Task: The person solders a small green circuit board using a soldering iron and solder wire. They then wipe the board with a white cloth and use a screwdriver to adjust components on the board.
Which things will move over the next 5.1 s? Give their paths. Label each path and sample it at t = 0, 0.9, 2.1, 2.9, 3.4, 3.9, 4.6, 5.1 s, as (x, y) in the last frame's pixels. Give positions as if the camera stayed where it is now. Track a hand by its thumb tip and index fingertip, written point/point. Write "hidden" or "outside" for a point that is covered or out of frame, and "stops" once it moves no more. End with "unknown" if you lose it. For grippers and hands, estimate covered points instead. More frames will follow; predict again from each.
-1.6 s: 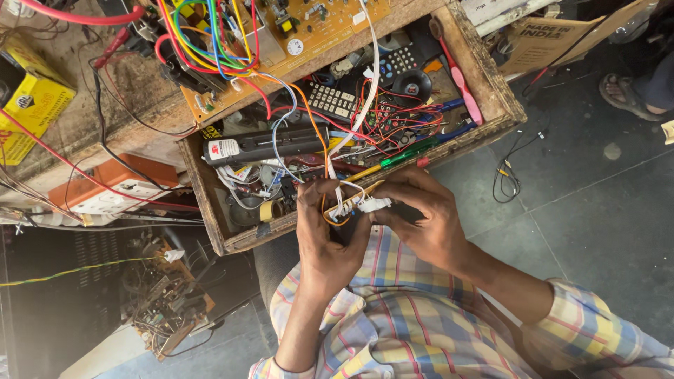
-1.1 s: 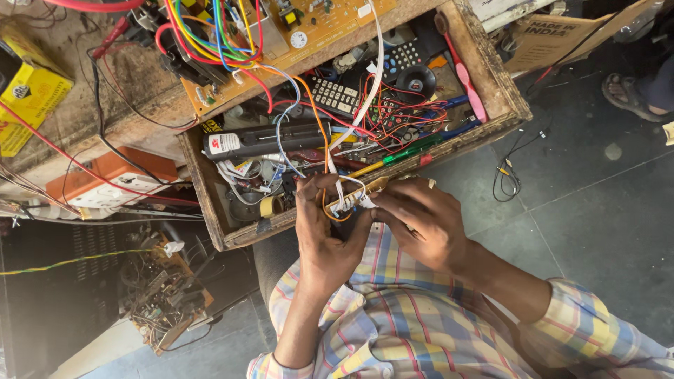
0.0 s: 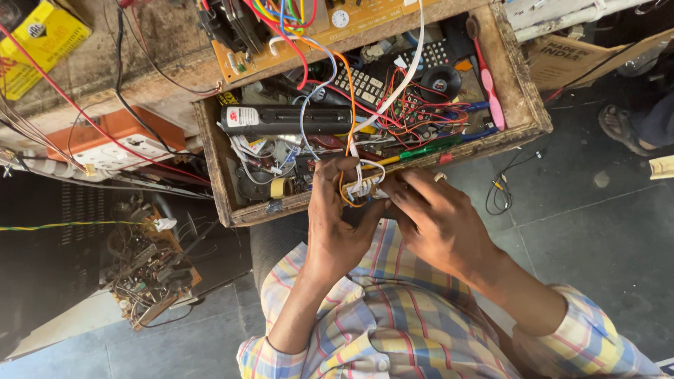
small green and tan circuit board: (366, 186) (366, 185) (368, 177) (371, 178) (373, 176) (405, 165) (403, 159) (397, 158)
white plastic tube socket: (381, 193) (389, 194) (415, 181) (414, 176) (409, 177) hidden hidden hidden
left hand: (387, 202)/(356, 162) (368, 194)/(354, 160) (357, 181)/(331, 149) (380, 201)/(349, 145) (382, 199)/(355, 144) (409, 168)/(377, 145) (410, 152)/(362, 166) (406, 151)/(366, 132)
right hand: (397, 210)/(383, 182) (388, 210)/(386, 179) (421, 187)/(423, 159) (423, 179)/(419, 156) (416, 181)/(413, 157) (446, 160)/(434, 147) (451, 156)/(436, 149) (443, 166)/(427, 159)

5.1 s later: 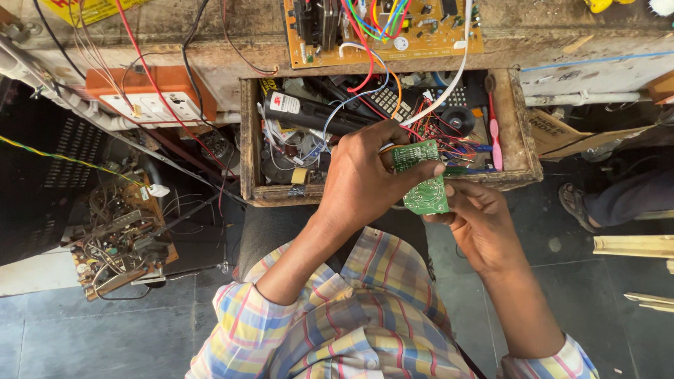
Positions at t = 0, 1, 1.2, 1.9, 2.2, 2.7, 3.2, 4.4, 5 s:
small green and tan circuit board: (421, 177) (406, 186) (398, 181) (397, 183) (399, 185) (402, 183) (403, 193) (402, 199) (399, 201)
left hand: (442, 169)/(406, 146) (411, 189)/(392, 152) (390, 182)/(388, 163) (387, 186)/(389, 170) (392, 190)/(393, 171) (394, 196)/(394, 173) (388, 212)/(389, 198) (385, 218)/(386, 206) (385, 218)/(386, 204)
right hand: (455, 194)/(441, 186) (421, 210)/(421, 182) (420, 211)/(423, 181) (422, 209)/(424, 183) (422, 210)/(426, 184) (420, 209)/(425, 188) (420, 219)/(437, 200) (423, 221)/(435, 203) (421, 222)/(431, 204)

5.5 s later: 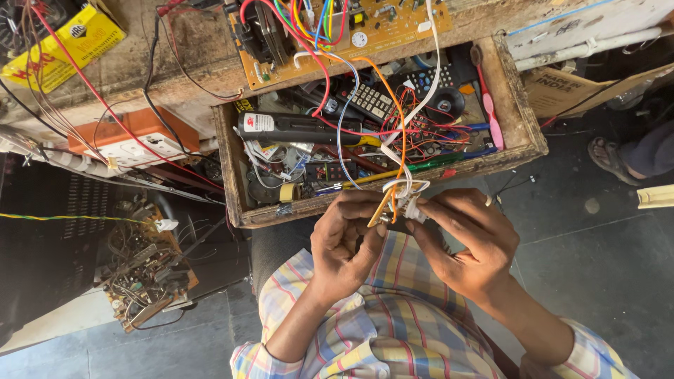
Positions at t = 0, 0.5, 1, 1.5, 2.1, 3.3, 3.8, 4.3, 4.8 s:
small green and tan circuit board: (393, 205) (391, 200) (393, 196) (397, 199) (393, 203) (389, 196) (398, 201) (397, 184) (386, 176)
white plastic tube socket: (415, 210) (413, 211) (413, 209) (413, 211) (419, 212) (412, 212) (401, 222) (392, 217) (379, 208)
left hand: (379, 226)/(379, 212) (380, 222)/(380, 206) (387, 220)/(381, 203) (395, 226)/(389, 206) (389, 228)/(384, 214) (400, 233)/(388, 199) (401, 237)/(395, 206) (384, 220)/(387, 195) (393, 233)/(375, 182)
right hand: (416, 220)/(420, 200) (411, 219)/(417, 198) (411, 219)/(416, 195) (410, 217)/(417, 200) (414, 221)/(424, 202) (410, 223)/(411, 197) (407, 221)/(405, 204) (399, 207)/(398, 192) (388, 200)/(390, 188)

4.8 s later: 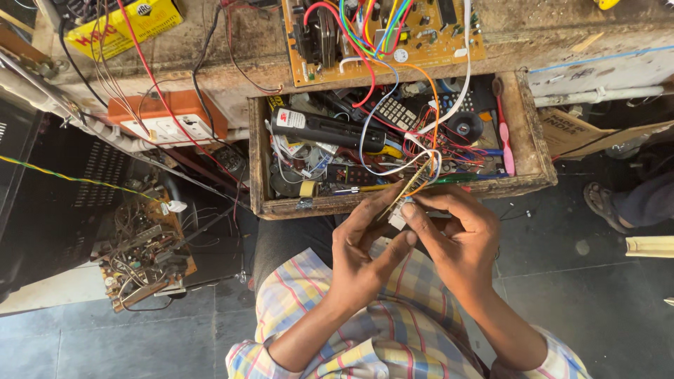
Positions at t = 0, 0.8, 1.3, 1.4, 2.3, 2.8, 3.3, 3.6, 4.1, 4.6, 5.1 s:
small green and tan circuit board: (411, 186) (395, 187) (379, 181) (371, 182) (356, 171) (352, 180) (352, 185) (349, 187) (352, 184) (359, 182) (359, 181)
white plastic tube socket: (400, 215) (385, 210) (370, 204) (363, 202) (343, 189) (341, 198) (342, 202) (339, 204) (340, 200) (347, 204) (348, 204)
wooden drawer: (398, 144) (398, 144) (398, 144) (398, 144) (400, 158) (396, 165) (390, 163) stops
tangled bundle of thin red wire: (453, 154) (453, 154) (453, 154) (453, 154) (453, 154) (453, 154) (462, 145) (471, 129) (454, 133) stops
left hand: (411, 240)/(400, 191) (392, 222)/(383, 186) (377, 215)/(364, 181) (368, 212)/(355, 180) (345, 201)/(342, 166) (343, 211)/(333, 181) (346, 212)/(334, 180) (345, 211)/(334, 180) (346, 209)/(335, 179) (353, 217)/(344, 181) (355, 214)/(348, 177)
right hand: (409, 209)/(412, 198) (400, 209)/(398, 194) (420, 207)/(421, 192) (466, 191)/(470, 180) (480, 221)/(479, 197) (483, 246)/(473, 220) (469, 177)/(464, 158) (486, 146)/(483, 130) (492, 183)/(469, 168) (463, 197)/(455, 186) (457, 193)/(441, 175)

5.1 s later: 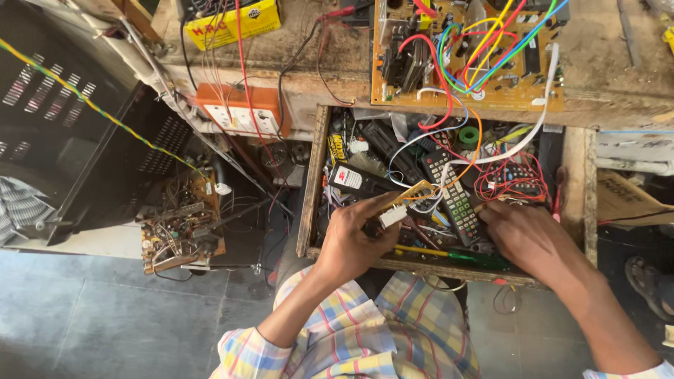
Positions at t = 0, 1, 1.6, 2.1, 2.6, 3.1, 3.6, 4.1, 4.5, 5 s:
small green and tan circuit board: (409, 197) (393, 197) (400, 196) (403, 193) (400, 195) (400, 195) (400, 195) (403, 199) (422, 208) (414, 211)
white plastic tube socket: (393, 216) (384, 215) (389, 215) (390, 213) (389, 215) (388, 214) (389, 214) (391, 214) (407, 216) (404, 220)
metal tweezers: hidden (512, 214) (456, 207) (455, 200) (451, 202) (447, 206) (446, 208) (465, 217) (550, 252) (508, 269)
left hand: (398, 227)/(398, 191) (391, 227)/(389, 189) (393, 226)/(394, 190) (392, 226)/(396, 188) (392, 227)/(397, 188) (390, 227)/(395, 187) (391, 228)/(396, 188) (392, 227)/(396, 191) (399, 213)/(409, 204) (401, 210)/(407, 207)
right hand: (496, 230)/(483, 209) (518, 216)/(524, 205) (438, 208)/(441, 201) (427, 204)/(436, 196) (423, 205)/(433, 198) (419, 208)/(427, 201) (417, 207)/(426, 201) (437, 212)/(447, 206) (515, 234)/(529, 233) (480, 254)/(481, 228)

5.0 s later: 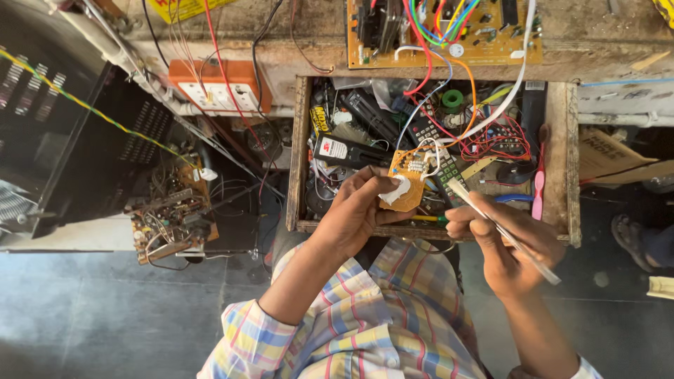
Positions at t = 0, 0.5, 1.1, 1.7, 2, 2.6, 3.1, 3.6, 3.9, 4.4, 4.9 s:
small green and tan circuit board: (404, 180) (407, 177) (407, 179) (408, 180) (401, 169) (465, 170) (476, 172) (481, 161) (494, 152) (484, 156) (483, 152)
metal tweezers: (503, 232) (464, 230) (453, 219) (464, 217) (488, 228) (504, 217) (522, 211) (585, 201) outside outside outside
left hand: (391, 179)/(398, 176) (394, 176)/(397, 175) (393, 176)/(398, 175) (394, 178)/(399, 179) (401, 183)/(395, 164) (464, 236)/(475, 170) (475, 221)/(486, 150) (475, 198)/(493, 148) (478, 188)/(509, 142) (470, 188)/(496, 148) (471, 185)/(495, 146)
right hand: (474, 218)/(474, 191) (432, 221)/(436, 209) (422, 211)/(423, 200) (437, 209)/(436, 197) (465, 211)/(465, 191) (474, 200)/(474, 182) (494, 202)/(497, 188) (550, 191)/(553, 163) outside outside outside

